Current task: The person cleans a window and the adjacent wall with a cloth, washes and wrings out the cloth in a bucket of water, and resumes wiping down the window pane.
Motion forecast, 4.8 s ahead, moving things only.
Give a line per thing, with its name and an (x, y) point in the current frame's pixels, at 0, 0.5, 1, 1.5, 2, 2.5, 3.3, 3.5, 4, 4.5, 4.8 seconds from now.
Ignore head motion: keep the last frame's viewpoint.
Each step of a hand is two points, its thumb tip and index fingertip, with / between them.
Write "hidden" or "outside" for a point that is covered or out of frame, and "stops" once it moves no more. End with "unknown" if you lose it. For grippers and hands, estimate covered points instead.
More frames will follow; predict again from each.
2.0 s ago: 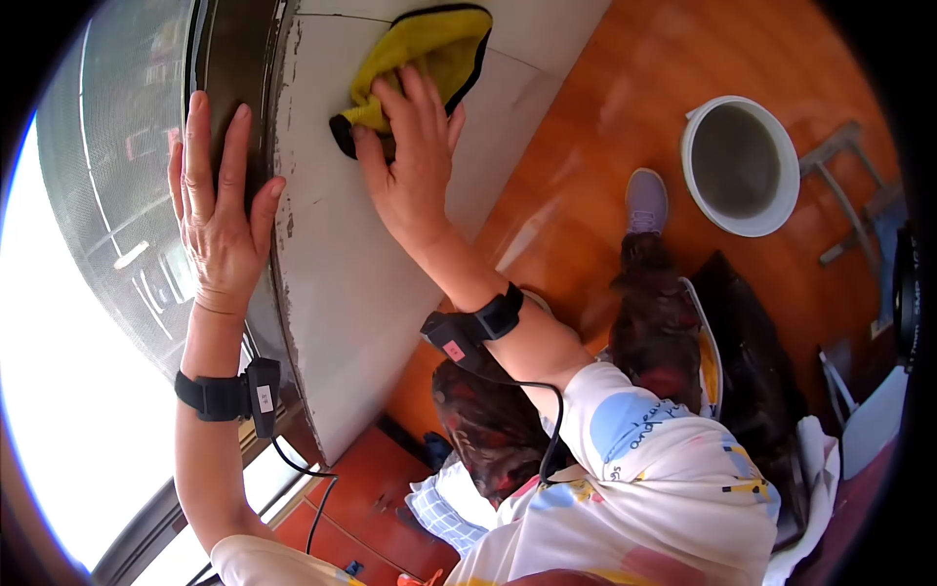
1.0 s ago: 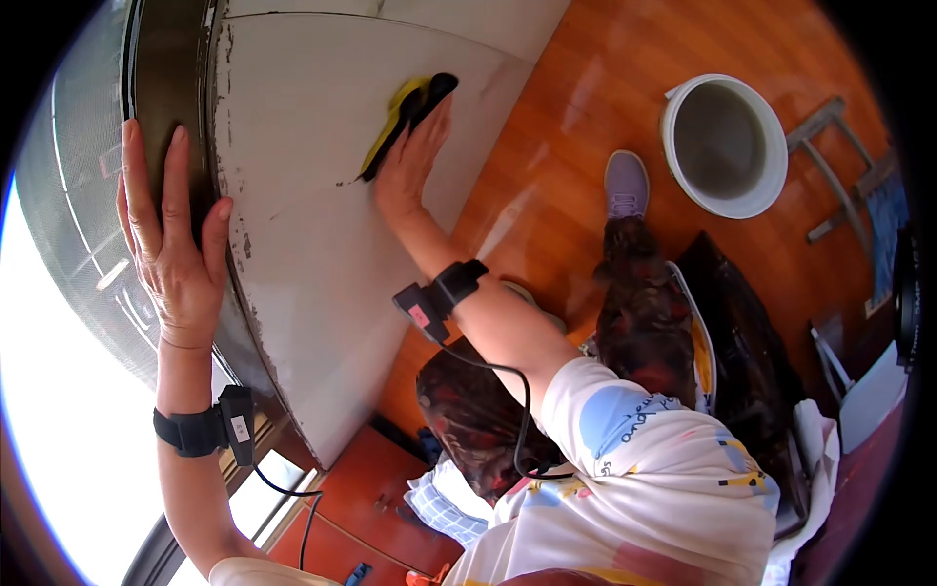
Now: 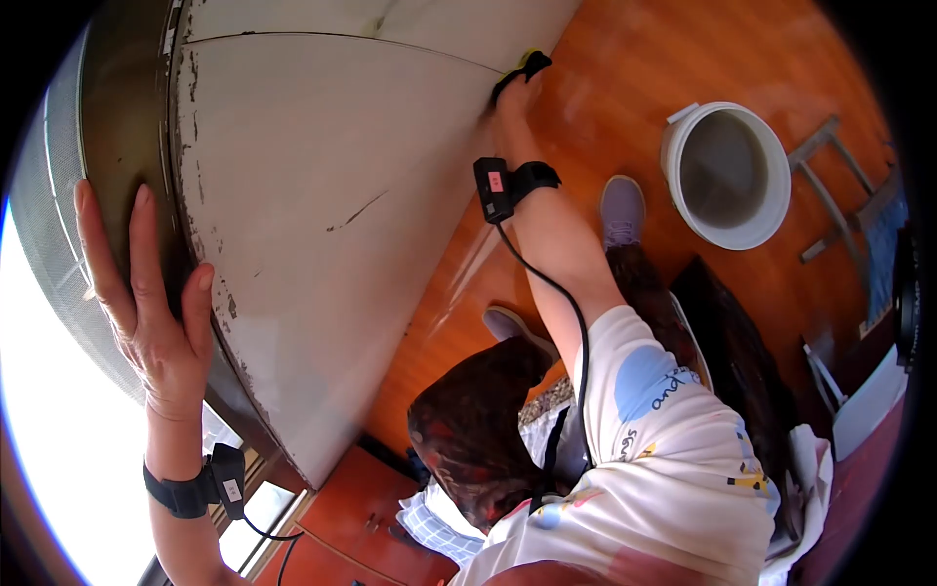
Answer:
yellow and black cleaning cloth: (524, 70) (457, 194) (275, 316) outside hidden outside (476, 20) outside (524, 64) outside (521, 100)
right hand: (522, 75)/(541, 61) (453, 184)/(465, 175) (299, 309)/(276, 273) outside unknown

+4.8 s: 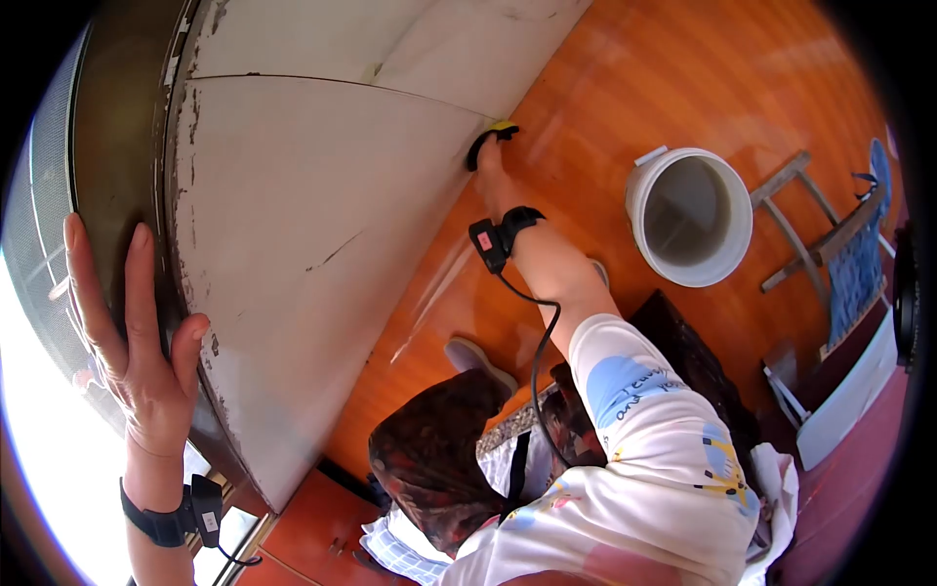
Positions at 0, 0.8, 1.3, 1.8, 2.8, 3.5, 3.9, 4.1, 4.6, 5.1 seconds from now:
yellow and black cleaning cloth: (492, 138) (492, 137) (536, 72) (464, 74) (355, 417) outside outside (483, 580) outside (784, 351)
right hand: (499, 125)/(508, 128) (494, 129)/(500, 125) (534, 69)/(549, 62) (452, 83)/(480, 66) (361, 424)/(339, 402) outside outside outside unknown

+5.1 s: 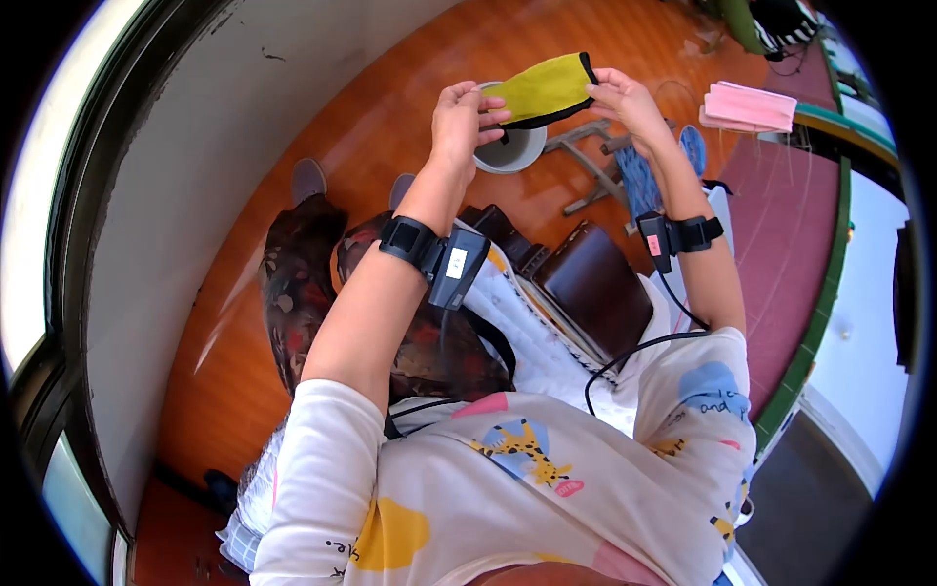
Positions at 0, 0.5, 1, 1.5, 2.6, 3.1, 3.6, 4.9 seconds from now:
yellow and black cleaning cloth: (545, 91) (506, 126) (483, 148) (486, 123) (492, 121) (468, 129) (503, 132) (473, 134)
left hand: (474, 88)/(476, 87) (457, 131)/(452, 131) (463, 136)/(455, 137) (484, 128)/(473, 140) (489, 112)/(490, 125) (470, 133)/(458, 145) (474, 123)/(482, 126) (472, 134)/(462, 152)
right hand: (589, 86)/(581, 77) (529, 124)/(525, 117) (475, 150)/(481, 142) (501, 115)/(497, 111) (497, 94)/(508, 101) (476, 129)/(477, 121) (495, 112)/(499, 116) (494, 130)/(492, 131)

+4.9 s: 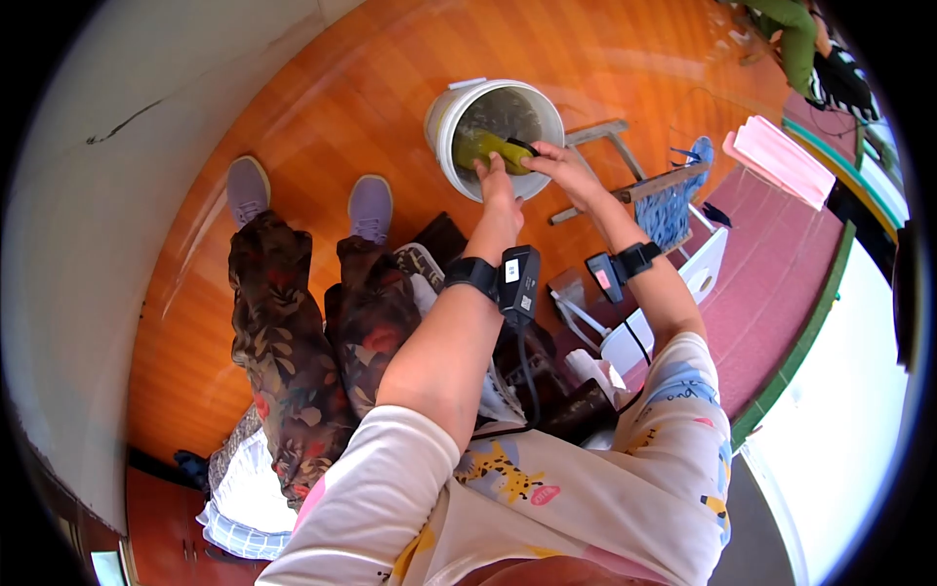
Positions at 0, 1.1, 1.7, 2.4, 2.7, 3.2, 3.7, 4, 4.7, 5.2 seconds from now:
yellow and black cleaning cloth: (495, 151) (543, 160) (540, 166) (544, 162) (542, 171) (539, 168) (557, 186) (570, 200) (610, 246) outside
left hand: (494, 152)/(474, 160) (562, 168)/(554, 167) (538, 158)/(548, 159) (564, 173)/(547, 176) (553, 187)/(532, 184) (550, 184)/(530, 181) (549, 185)/(532, 181) (555, 186)/(535, 182) (595, 226)/(589, 200) outside
right hand: (525, 160)/(521, 157) (522, 140)/(524, 130) (536, 133)/(518, 131) (516, 127)/(530, 146) (514, 139)/(529, 154) (514, 132)/(529, 147) (514, 133)/(535, 152) (521, 132)/(535, 149) (644, 276)/(639, 254) (713, 579)/(704, 579)

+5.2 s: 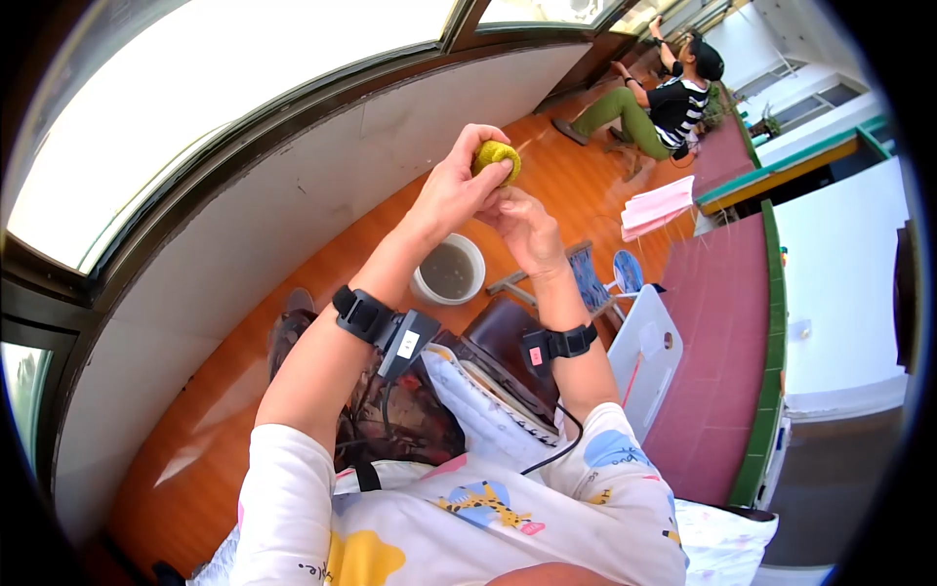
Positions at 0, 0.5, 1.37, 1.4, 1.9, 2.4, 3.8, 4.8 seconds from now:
yellow and black cleaning cloth: (496, 163) (275, 295) (313, 346) (314, 345) (285, 347) (296, 363) (298, 365) (286, 277)
left hand: (497, 165)/(496, 149) (257, 296)/(259, 271) (304, 364)/(307, 347) (303, 364)/(303, 347) (277, 347)/(272, 339) (273, 353)/(284, 344) (275, 367)/(272, 339) (282, 279)/(268, 269)
right hand: (503, 200)/(480, 195) (320, 235)/(303, 225) (324, 330)/(329, 263) (332, 326)/(339, 261) (329, 325)/(310, 336) (296, 358)/(298, 335) (307, 365)/(297, 339) (294, 281)/(288, 279)

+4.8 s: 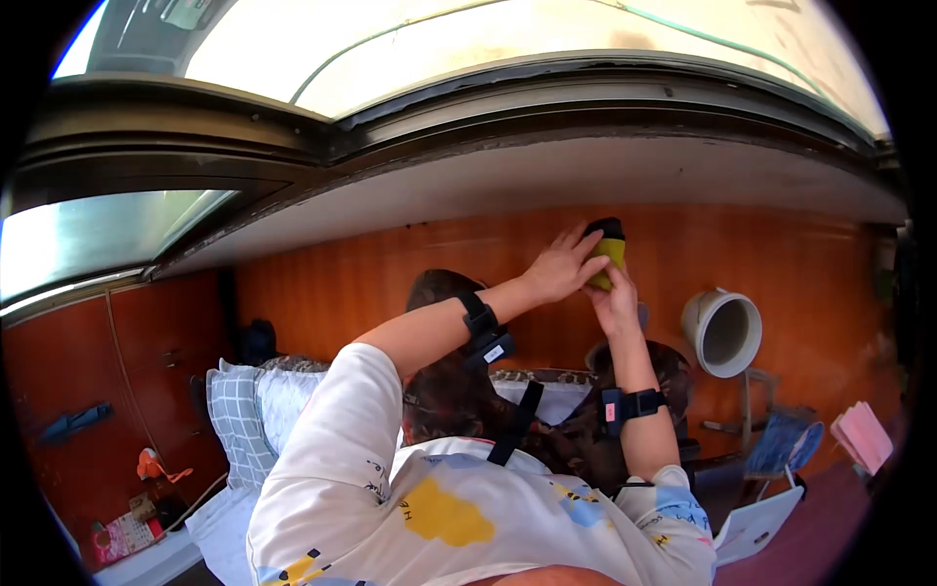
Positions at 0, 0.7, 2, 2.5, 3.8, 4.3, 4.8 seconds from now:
yellow and black cleaning cloth: (606, 252) (773, 383) hidden hidden hidden hidden hidden
left hand: (604, 261)/(592, 226) (649, 422)/(669, 379) (88, 328)/(92, 294) (68, 271)/(71, 242) (51, 284)/(51, 255) (64, 261)/(64, 233) (55, 261)/(58, 235)
right hand: (611, 262)/(604, 249) (782, 397)/(774, 372) unknown

